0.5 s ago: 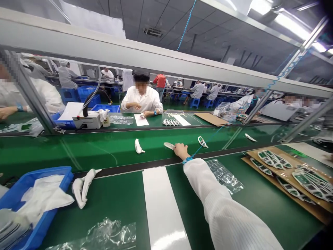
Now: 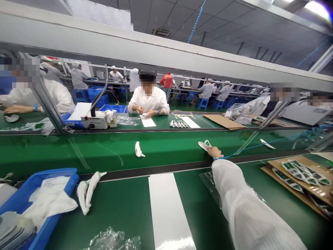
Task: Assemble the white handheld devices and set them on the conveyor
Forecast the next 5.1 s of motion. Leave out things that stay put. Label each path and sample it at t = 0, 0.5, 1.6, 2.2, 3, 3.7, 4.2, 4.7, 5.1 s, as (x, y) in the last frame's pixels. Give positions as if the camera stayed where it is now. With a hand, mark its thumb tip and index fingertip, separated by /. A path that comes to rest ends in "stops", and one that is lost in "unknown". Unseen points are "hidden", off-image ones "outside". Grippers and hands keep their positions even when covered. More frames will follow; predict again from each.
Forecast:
white thermometer front cover: (174, 177) outside hidden hidden hidden hidden hidden hidden hidden

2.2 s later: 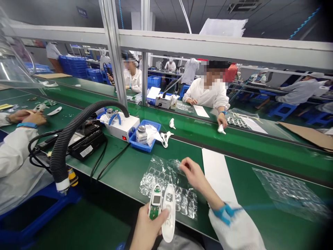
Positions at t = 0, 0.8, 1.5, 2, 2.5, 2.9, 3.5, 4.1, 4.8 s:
white thermometer body with green circuit board: (156, 203) (145, 198) (150, 198) (150, 199) (145, 204) (111, 211) (47, 223) (49, 220) (63, 235)
white thermometer front cover: (169, 212) (157, 204) (162, 204) (162, 206) (157, 209) (129, 211) (69, 210) (73, 212) (100, 226)
small clear display lens: hidden (169, 177) (163, 188) (163, 191) (158, 194) (130, 196) (65, 203) (70, 205) (101, 209)
left hand: (170, 208)/(163, 215) (155, 200)/(154, 203) (159, 203)/(158, 205) (159, 205)/(158, 206) (154, 208)/(154, 211) (129, 210)/(128, 210) (46, 214)/(68, 212) (47, 212)/(71, 210) (64, 227)/(88, 222)
right hand: (181, 168)/(182, 173) (170, 176)/(171, 180) (166, 187)/(167, 193) (165, 189)/(169, 192) (159, 193)/(165, 197) (127, 203)/(130, 205) (70, 194)/(68, 209) (74, 197)/(72, 211) (107, 212)/(92, 228)

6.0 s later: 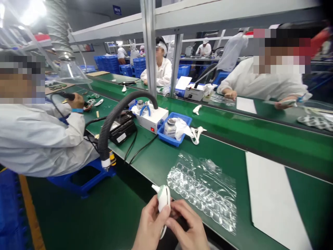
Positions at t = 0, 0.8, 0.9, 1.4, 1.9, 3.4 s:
white thermometer body with green circuit board: (164, 201) (253, 219) (266, 222) (268, 212) (270, 227) (265, 227)
right hand: (167, 216)/(166, 204) (296, 235)/(282, 227) (304, 228)/(292, 224) (292, 223)/(291, 228) (305, 231)/(311, 246) (290, 212)/(290, 224)

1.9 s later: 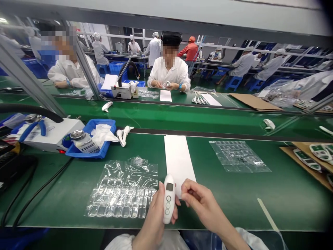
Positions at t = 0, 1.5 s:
white thermometer body with green circuit board: (169, 199) (163, 204)
left hand: (162, 182)/(176, 195) (151, 187)/(172, 206)
right hand: (181, 190)/(185, 198) (172, 182)/(176, 190)

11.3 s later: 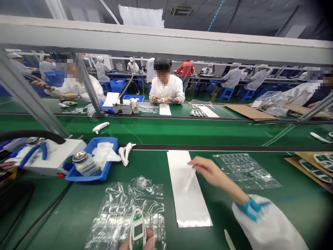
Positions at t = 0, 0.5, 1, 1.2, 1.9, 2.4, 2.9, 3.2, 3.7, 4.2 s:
white thermometer front cover: (189, 178) (158, 210) outside outside outside outside outside outside outside outside
small clear display lens: hidden hidden (116, 215) (106, 233) (102, 244) outside outside outside outside outside
right hand: (195, 164)/(189, 165) (131, 214)/(128, 220) (118, 212)/(120, 220) (106, 230)/(112, 237) (104, 243)/(113, 241) outside outside outside outside outside

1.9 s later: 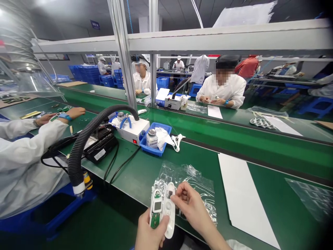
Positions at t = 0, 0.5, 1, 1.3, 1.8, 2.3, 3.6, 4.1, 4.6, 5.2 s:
white thermometer body with green circuit board: (156, 209) (128, 222) (65, 231) (75, 224) (69, 228) (101, 239) (151, 218) hidden hidden (239, 212)
white thermometer front cover: (169, 210) (136, 220) (70, 223) (79, 219) (71, 225) (105, 238) (155, 226) hidden hidden hidden
small clear display lens: (170, 194) (142, 202) (75, 211) (86, 205) (79, 209) (115, 216) hidden hidden hidden hidden
left hand: (172, 212)/(165, 219) (142, 221)/(139, 225) (59, 219)/(76, 220) (68, 213)/(84, 217) (60, 219)/(78, 221) (97, 225)/(111, 239) (158, 221)/(159, 213) unknown
right hand: (172, 195)/(179, 197) (137, 209)/(140, 210) (81, 198)/(78, 216) (90, 197)/(87, 214) (82, 203)/(80, 219) (122, 216)/(109, 238) (154, 240)/(149, 219) unknown

